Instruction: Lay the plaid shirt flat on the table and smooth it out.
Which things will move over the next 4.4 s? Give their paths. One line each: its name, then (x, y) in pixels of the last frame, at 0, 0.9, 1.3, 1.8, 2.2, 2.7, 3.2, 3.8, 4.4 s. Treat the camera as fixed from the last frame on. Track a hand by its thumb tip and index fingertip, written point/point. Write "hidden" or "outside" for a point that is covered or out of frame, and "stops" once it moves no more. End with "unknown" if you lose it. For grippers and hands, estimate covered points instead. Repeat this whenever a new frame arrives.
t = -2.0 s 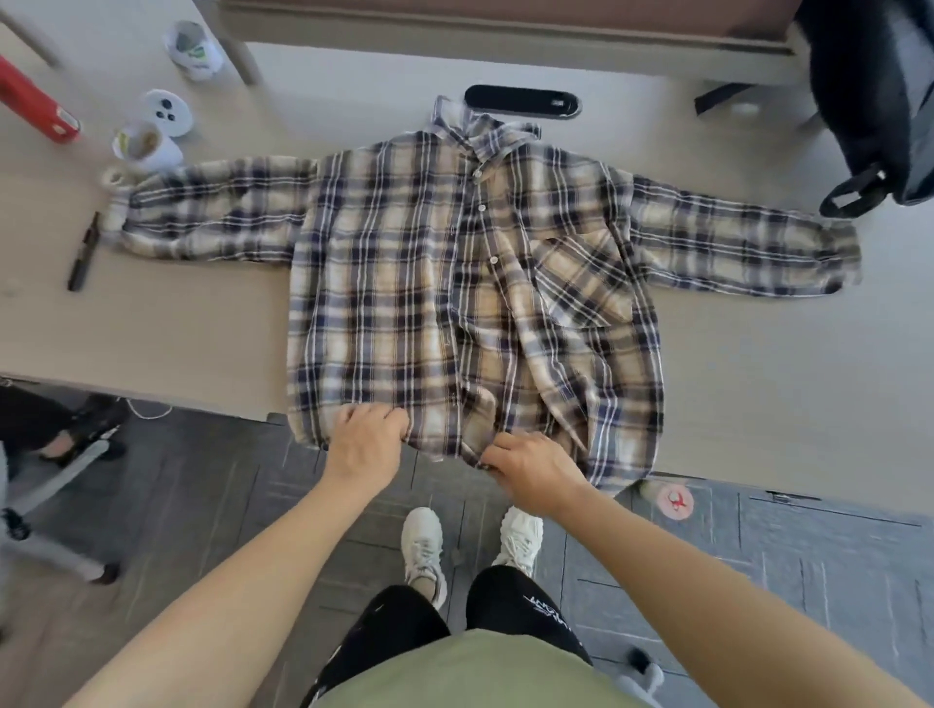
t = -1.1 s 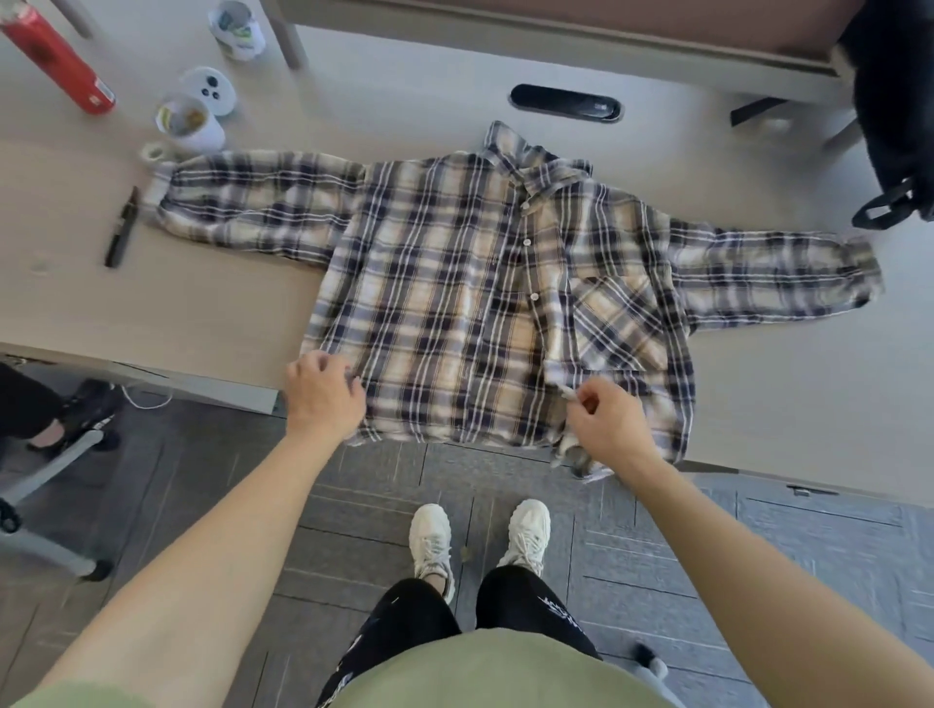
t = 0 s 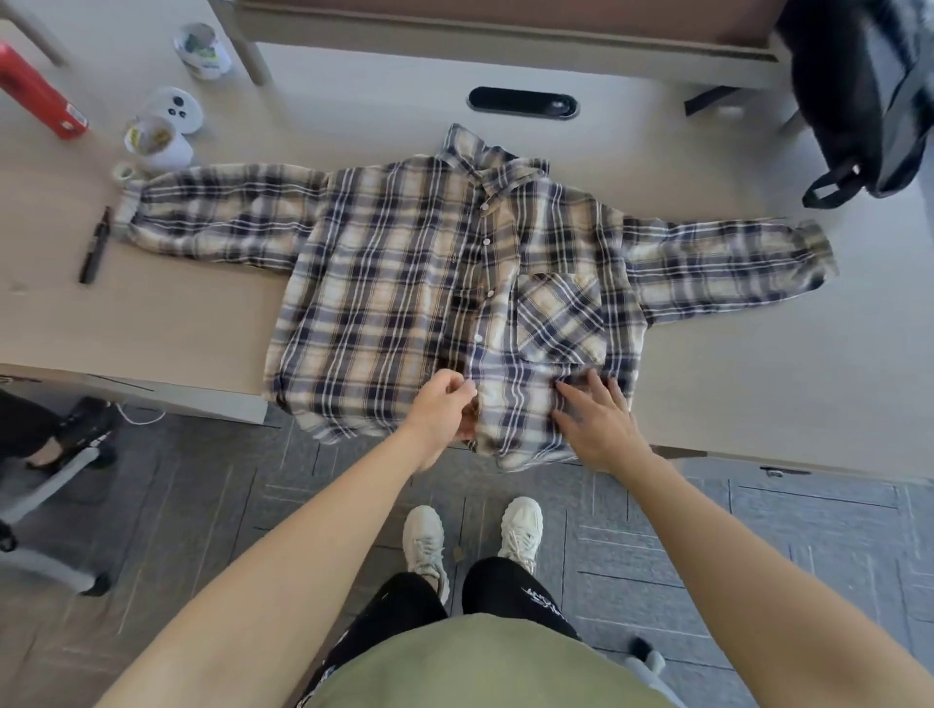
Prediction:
plaid shirt: (467, 299) (468, 309) (455, 309) (451, 297) (455, 297) (434, 292) (444, 295) (466, 293) (466, 270)
left hand: (469, 383)/(465, 398) (487, 443)/(471, 457) (440, 439)/(431, 452) (441, 397)/(430, 368) (431, 395)/(429, 364) (447, 387)/(433, 377) (446, 283)/(435, 295) (463, 149)/(446, 155) (467, 167)/(448, 171)
right hand: (552, 411)/(558, 382) (565, 424)/(572, 396) (480, 349)/(474, 343) (475, 313)/(479, 331) (474, 326)/(485, 330) (451, 314)/(453, 330) (500, 232)/(502, 239) (539, 165)/(545, 171) (489, 172)/(505, 178)

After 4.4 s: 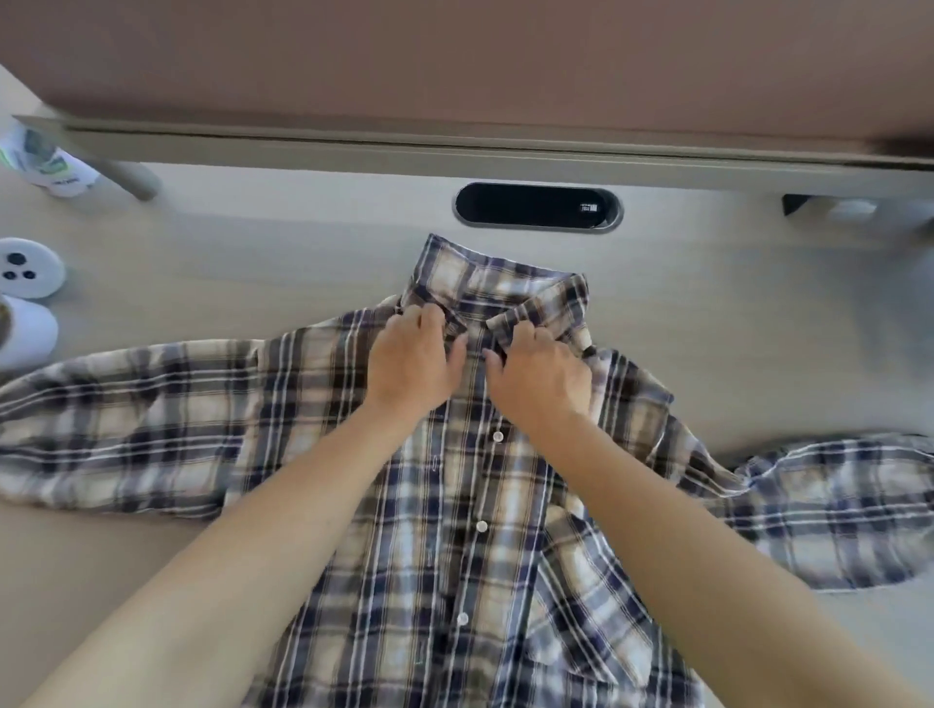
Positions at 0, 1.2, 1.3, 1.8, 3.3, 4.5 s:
plaid shirt: (470, 511) (452, 506) (452, 501) (455, 481) (486, 448) (463, 453)
left hand: (461, 331)/(433, 333) (462, 359)/(456, 308) (464, 353)/(455, 309) (486, 348)/(440, 277) (612, 282)/(601, 232) (328, 316)/(304, 270)
right hand: (495, 343)/(519, 339) (521, 262)/(507, 287) (519, 256)/(511, 286) (506, 349)/(535, 296) (658, 340)/(691, 296) (444, 296)/(463, 244)

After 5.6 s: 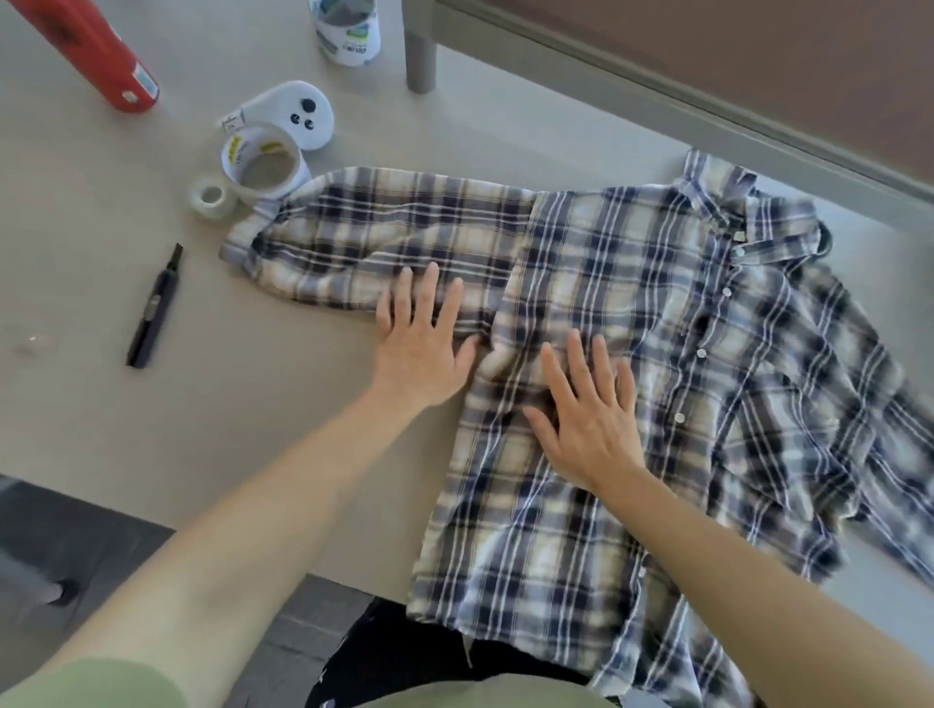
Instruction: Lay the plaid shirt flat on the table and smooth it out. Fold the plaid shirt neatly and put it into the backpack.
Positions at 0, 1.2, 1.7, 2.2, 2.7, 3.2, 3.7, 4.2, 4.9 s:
plaid shirt: (664, 416) (676, 462) (687, 472) (676, 456) (622, 414) (565, 404) (677, 452) (672, 446) (670, 446)
left hand: (471, 336)/(451, 281) (552, 566)/(555, 497) (538, 595)/(542, 522) (349, 313)/(320, 310) (276, 233)/(264, 248) (468, 214)/(461, 121) (523, 358)/(513, 367) (487, 343)/(484, 344) (618, 311)/(602, 253)
right hand: (530, 406)/(551, 348) (645, 581)/(671, 518) (600, 581)/(621, 512) (451, 385)/(462, 348) (374, 278)/(387, 311) (492, 85)/(471, 83) (803, 97)/(760, 88) (799, 339)/(790, 336) (745, 374)/(747, 339)

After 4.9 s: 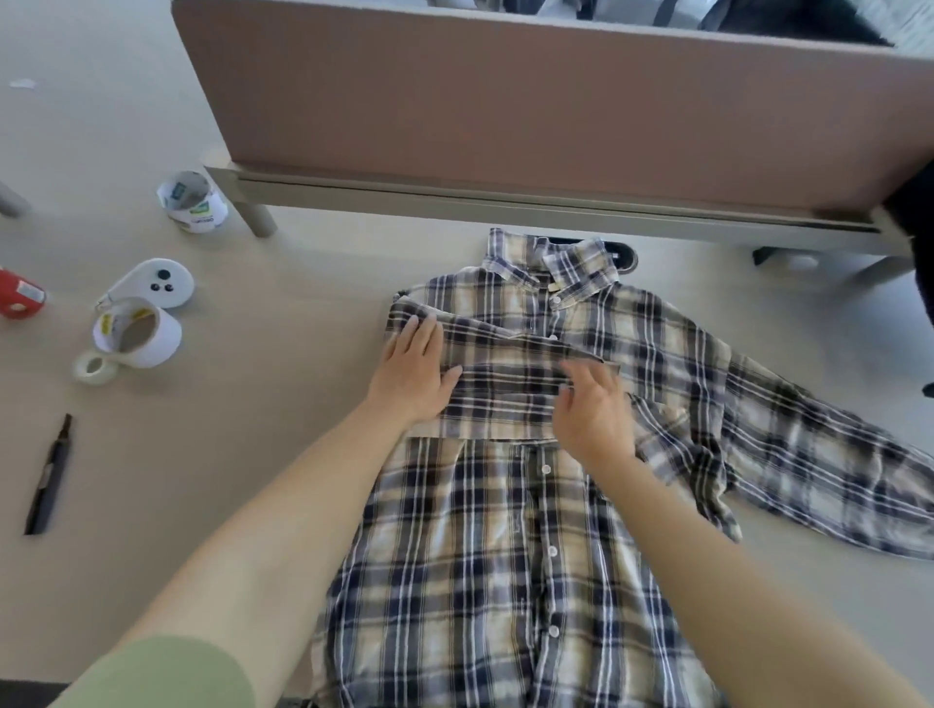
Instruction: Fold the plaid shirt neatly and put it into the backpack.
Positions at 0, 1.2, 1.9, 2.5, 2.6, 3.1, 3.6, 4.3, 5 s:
plaid shirt: (533, 470) (542, 468) (535, 473) (538, 476) (538, 476) (543, 480) (541, 479) (541, 485) (528, 506)
left hand: (457, 365)/(435, 321) (368, 478)/(352, 486) (356, 481)/(349, 490) (350, 479)/(353, 484) (352, 480)/(350, 483) (341, 480)/(342, 479) (342, 485)/(349, 494) (357, 512)/(323, 528) (326, 625)/(326, 539)
right hand: (568, 389)/(567, 359) (529, 537)/(550, 542) (504, 539)/(512, 563) (508, 553)/(515, 575) (513, 554)/(515, 578) (563, 564)/(561, 580) (504, 463)/(535, 455) (533, 497)/(553, 479) (492, 652)/(506, 584)

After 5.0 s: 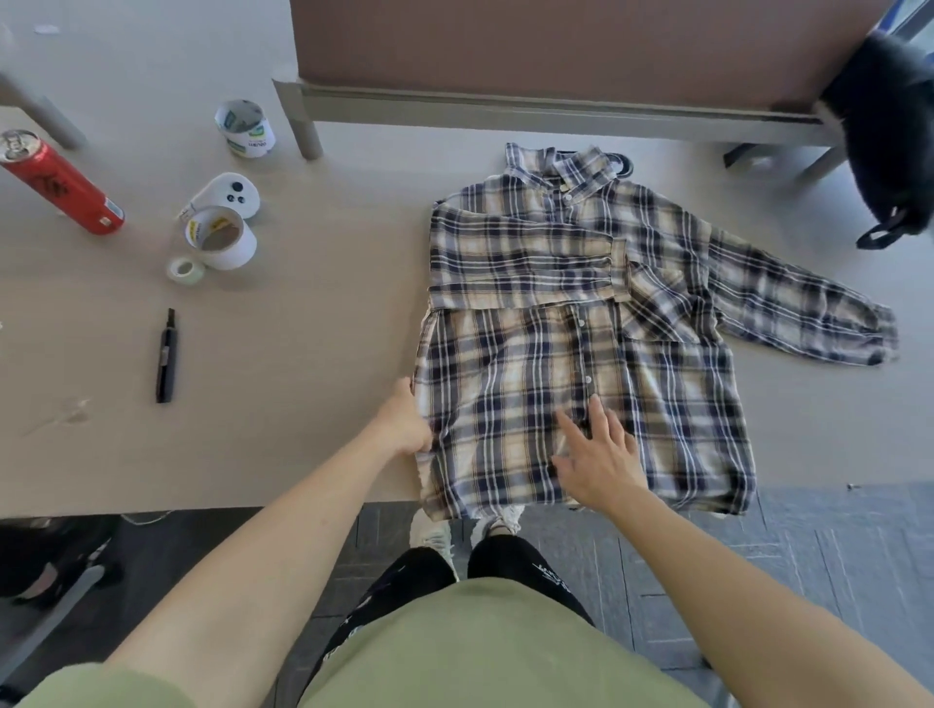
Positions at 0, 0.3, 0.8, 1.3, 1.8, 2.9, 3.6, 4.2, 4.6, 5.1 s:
plaid shirt: (578, 336) (579, 341) (585, 329) (628, 318) (680, 305) (587, 316) (583, 321) (582, 320) (581, 314) (575, 318)
left hand: (427, 445)/(412, 390) (435, 441)/(408, 382) (592, 367)/(572, 341) (711, 319)/(688, 306) (791, 286)/(777, 279) (568, 256)/(560, 253) (543, 272)/(535, 262) (546, 243)/(548, 223) (548, 244)/(551, 213) (548, 259)/(541, 227)
right hand: (559, 451)/(563, 405) (571, 456)/(564, 428) (757, 346)/(757, 341) (841, 320)/(829, 315) (754, 331)/(731, 324) (683, 322)/(681, 311) (645, 285)/(637, 277) (680, 265)/(684, 263) (721, 242)/(712, 252) (667, 241)/(681, 220)

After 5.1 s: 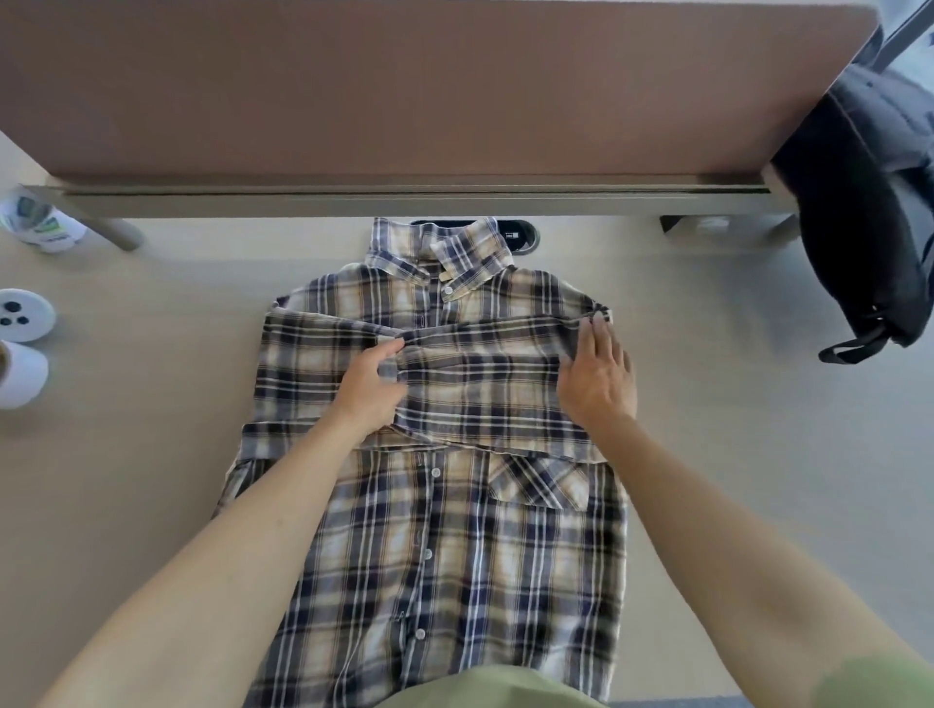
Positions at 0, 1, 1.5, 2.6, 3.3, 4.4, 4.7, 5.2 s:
plaid shirt: (435, 464) (434, 460) (440, 463) (441, 450) (433, 494) (450, 437) (457, 403) (463, 410)
left hand: (398, 390)/(399, 341) (395, 376)/(398, 343) (449, 405)/(426, 358) (398, 256)/(381, 259) (371, 331)/(304, 317) (407, 331)/(372, 299) (418, 275)/(383, 248) (435, 407)/(418, 363)
right hand: (565, 353)/(588, 320) (568, 336)/(577, 314) (535, 375)/(541, 331) (493, 266)/(500, 263) (485, 333)/(549, 316) (494, 325)/(516, 288) (505, 271)/(525, 237) (519, 395)/(532, 349)

